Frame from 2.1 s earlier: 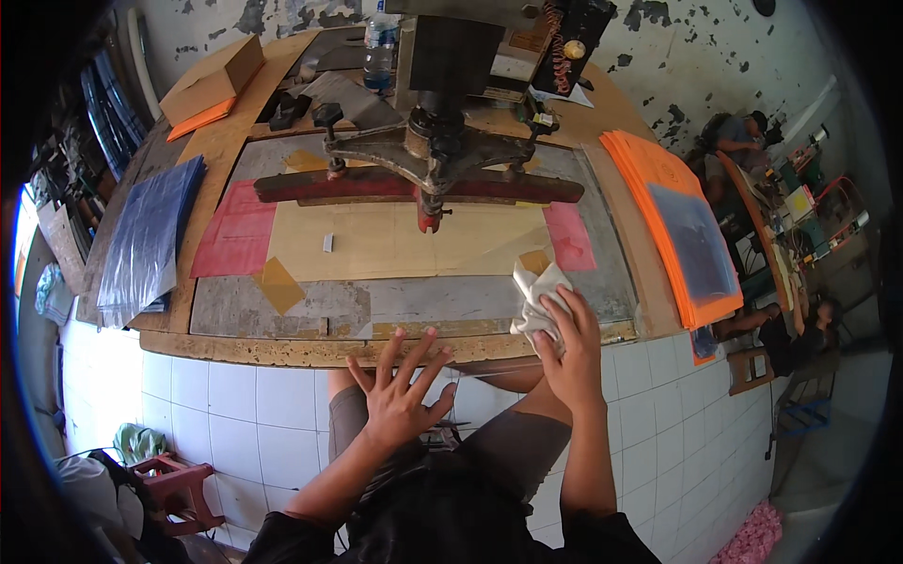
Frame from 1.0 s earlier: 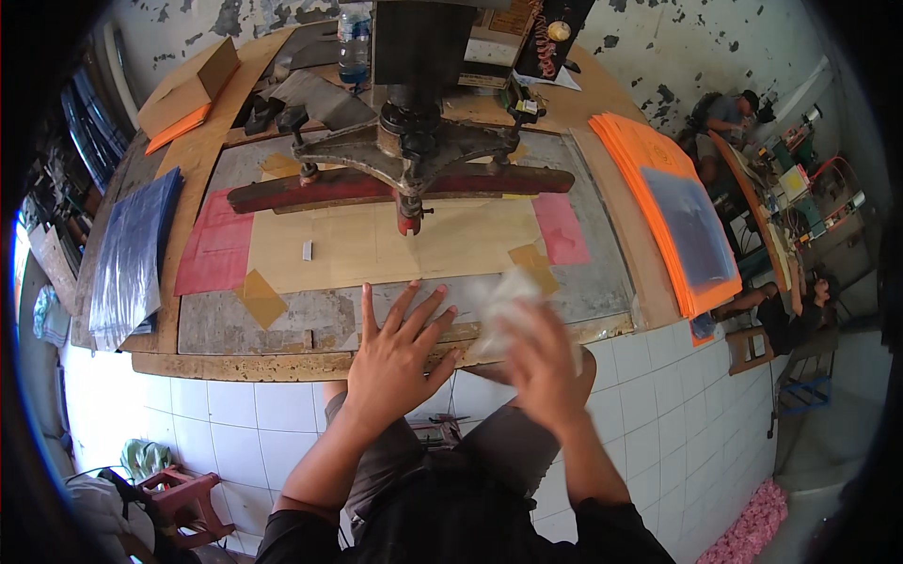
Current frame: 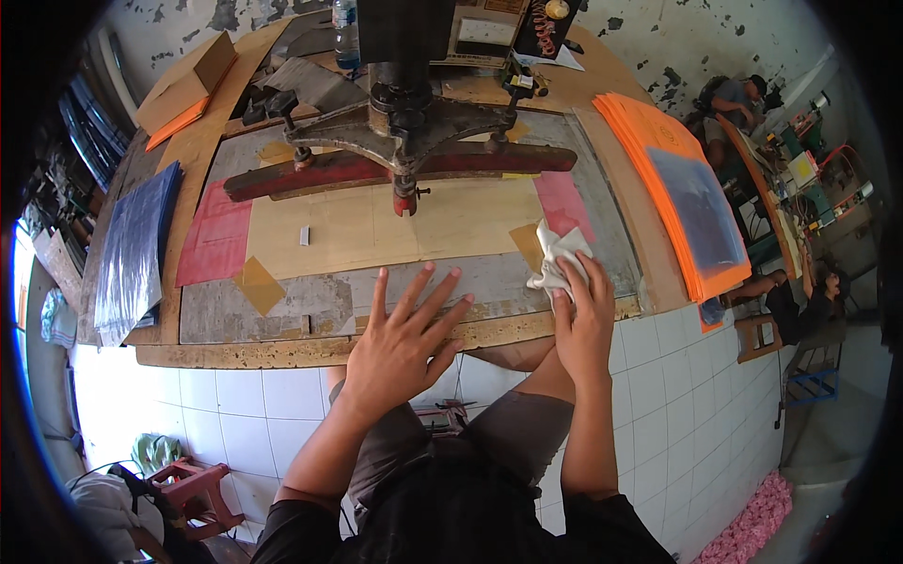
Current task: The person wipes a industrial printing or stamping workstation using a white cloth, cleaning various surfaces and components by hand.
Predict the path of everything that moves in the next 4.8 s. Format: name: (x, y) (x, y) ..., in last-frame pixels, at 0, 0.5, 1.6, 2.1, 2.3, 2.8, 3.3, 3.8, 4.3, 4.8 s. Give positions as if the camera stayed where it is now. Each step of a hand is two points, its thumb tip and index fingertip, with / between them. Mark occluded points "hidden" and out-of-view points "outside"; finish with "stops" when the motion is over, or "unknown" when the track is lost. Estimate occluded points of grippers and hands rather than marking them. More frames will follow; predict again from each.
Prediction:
white cloth: (560, 262) (505, 315) (534, 259) (540, 232) (544, 225) (557, 235) (505, 277) (469, 253) (450, 267) (437, 258)
left hand: (458, 343)/(467, 299) (456, 345)/(468, 304) (457, 345)/(465, 304) (459, 346)/(466, 303) (458, 347)/(464, 304) (455, 347)/(463, 307) (453, 368)/(466, 333) stops
right hand: (557, 293)/(563, 261) (513, 357)/(501, 329) (550, 296)/(540, 265) (552, 266)/(544, 233) (542, 260)/(538, 229) (562, 267)/(561, 239) (526, 312)/(518, 282) (491, 298)/(467, 269) (491, 294)/(465, 268) (480, 281)/(453, 255)

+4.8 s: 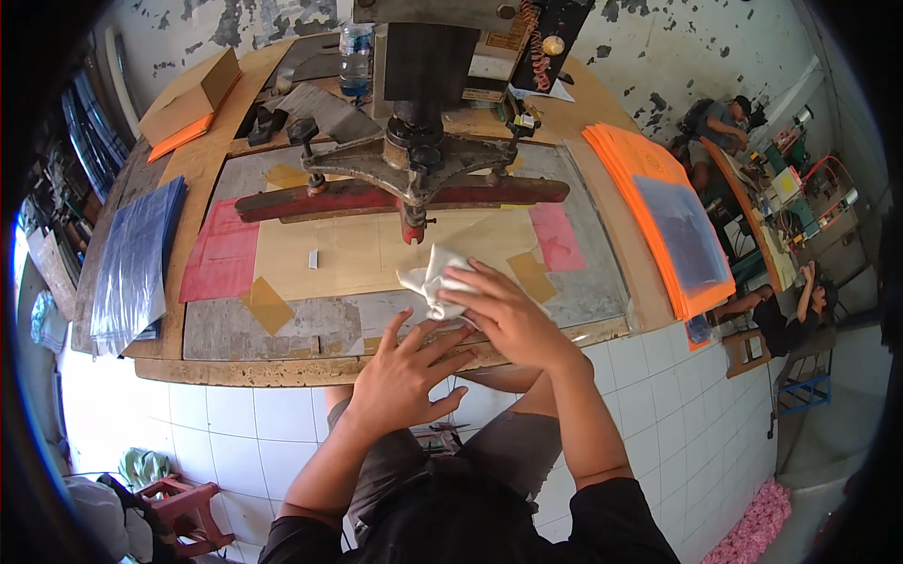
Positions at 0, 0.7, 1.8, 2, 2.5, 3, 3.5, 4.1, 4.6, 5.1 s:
white cloth: (439, 283) (593, 269) (554, 307) (532, 288) (559, 270) (550, 229) (485, 255) (511, 334) (543, 261) (603, 291)
left hand: (458, 389)/(471, 355) (458, 375)/(467, 352) (450, 340)/(413, 296) (461, 363)/(462, 323) (476, 380)/(475, 344) (477, 381)/(483, 343) (479, 380)/(480, 338) (470, 374)/(478, 338) (477, 335)/(479, 300) (479, 342)/(478, 301)
right hand: (479, 306)/(454, 281) (601, 294)/(594, 268) (559, 344)/(563, 308) (544, 320)/(539, 287) (554, 314)/(542, 281) (544, 256)/(537, 227) (498, 282)/(480, 255) (522, 368)/(513, 336) (556, 290)/(548, 258) (596, 321)/(599, 291)

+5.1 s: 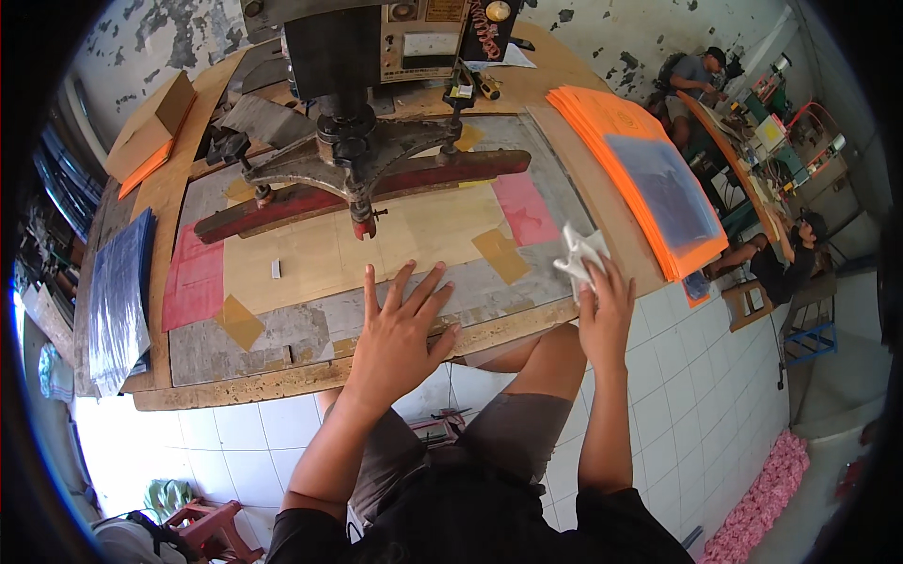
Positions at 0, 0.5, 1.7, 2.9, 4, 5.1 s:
white cloth: (583, 261) (576, 263) (468, 243) (603, 265) (517, 252) (491, 298)
right hand: (579, 293)/(579, 262) (566, 301)/(565, 272) (495, 260)/(485, 229) (592, 302)/(597, 272) (528, 287)/(528, 251) (504, 341)/(485, 306)

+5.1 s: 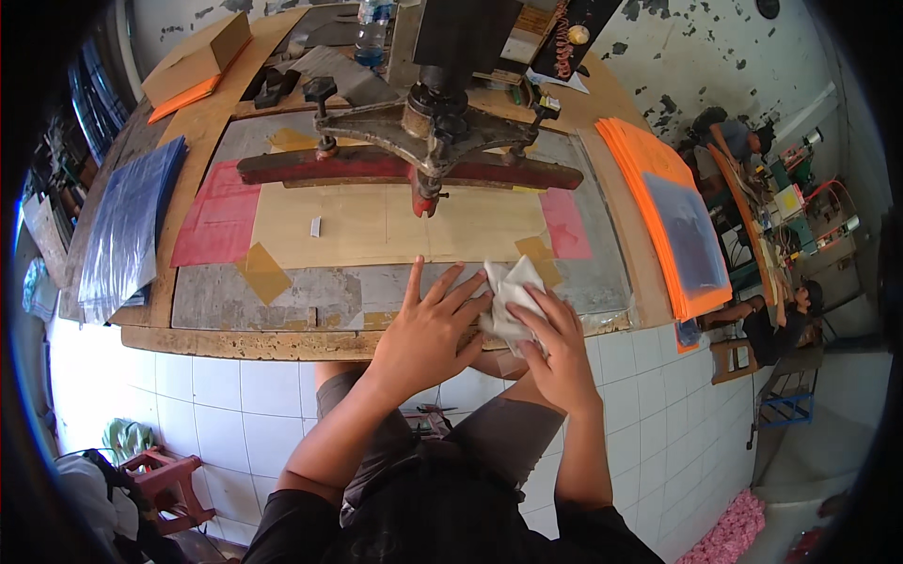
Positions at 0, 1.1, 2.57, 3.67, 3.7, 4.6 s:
white cloth: (512, 302) (573, 257) (621, 241) stops
clear plastic sheet: (522, 293) (528, 295) (668, 290) (683, 244) (682, 243) (710, 223)
left hand: (481, 335)/(483, 296) (478, 335)/(485, 298) (395, 343)/(389, 318) (387, 328)/(384, 308) stops
right hand: (523, 344)/(513, 307) (563, 299)/(561, 265) (719, 249)/(719, 239) (683, 261)/(690, 256) (683, 261)/(692, 256) (733, 250)/(732, 250)

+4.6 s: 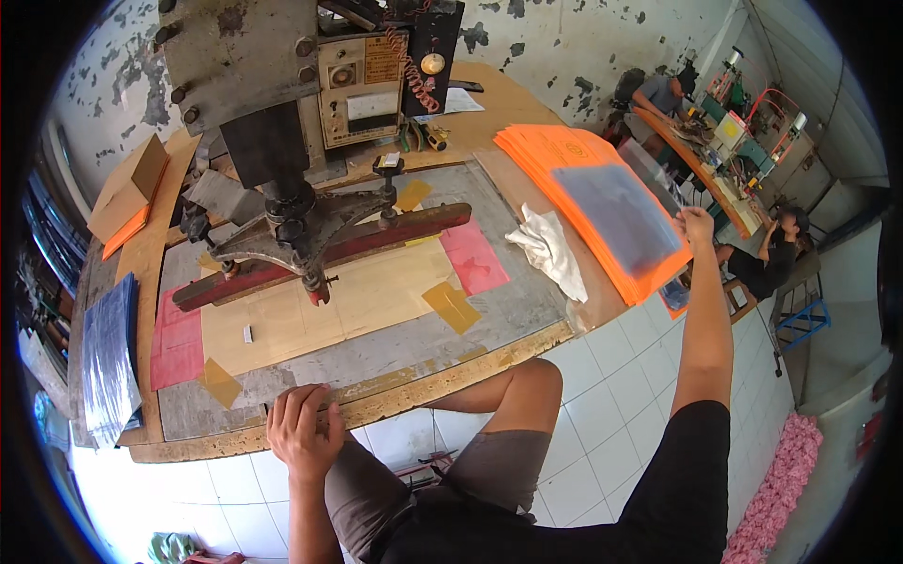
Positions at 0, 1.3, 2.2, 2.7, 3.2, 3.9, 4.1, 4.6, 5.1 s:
clear plastic sheet: (649, 190) (613, 210) (613, 209) (619, 211) (620, 210) (613, 204) (615, 206) (605, 207) (615, 212)
left hand: (330, 404)/(323, 391) (330, 405)/(325, 393) (329, 406)/(324, 394) (329, 406)/(324, 394) (326, 407)/(320, 395) (322, 407)/(318, 393) (323, 407)/(320, 395) (327, 416)/(319, 402) (158, 413)/(141, 399)
right hand: (681, 207)/(681, 207) (611, 218)/(610, 215) (601, 206)/(615, 194) (608, 210)/(616, 208) (591, 226)/(608, 217) (626, 211)/(620, 219) (628, 208)/(616, 217) (595, 201)/(604, 221) (617, 208)/(624, 204)

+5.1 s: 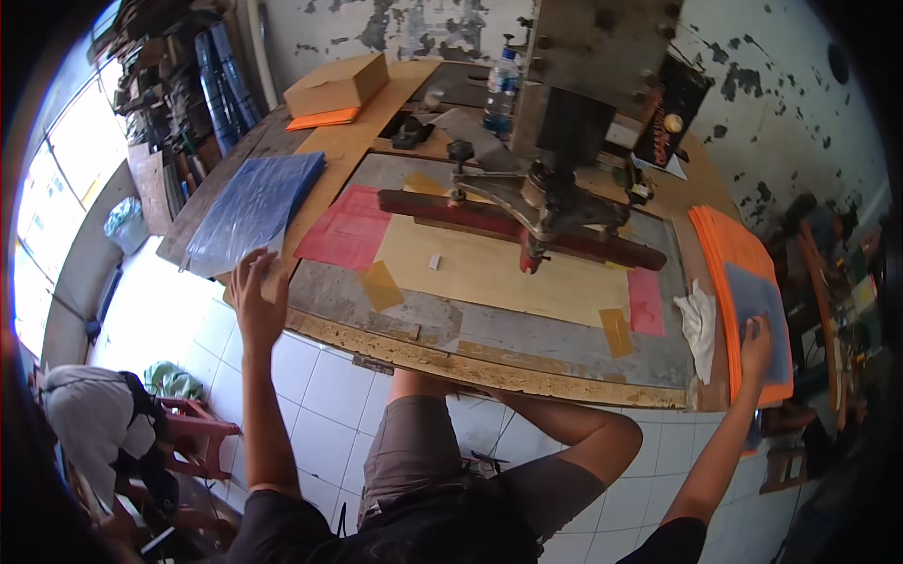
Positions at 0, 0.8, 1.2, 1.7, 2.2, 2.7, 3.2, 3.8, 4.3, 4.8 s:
clear plastic sheet: (254, 209) (254, 209) (254, 209) (249, 210) (248, 208) (249, 209) (248, 208) (240, 215) (238, 215) (176, 225)
left hand: (280, 277)/(272, 255) (264, 263)/(263, 249) (263, 264)/(263, 251) (247, 248)/(250, 246) (231, 246)/(234, 244) (253, 253)/(249, 243) (236, 246)/(239, 244) (248, 246)/(247, 247) (251, 245)/(251, 245) (102, 189)/(105, 178)
right hand: (752, 318)/(757, 318) (641, 354)/(641, 347) (642, 355)/(641, 348) (641, 353)/(641, 347) (641, 353)/(642, 346) (641, 354)/(640, 349) (642, 354)/(641, 349) (346, 376)/(334, 332) (273, 305)/(265, 247) (249, 318)/(243, 261)

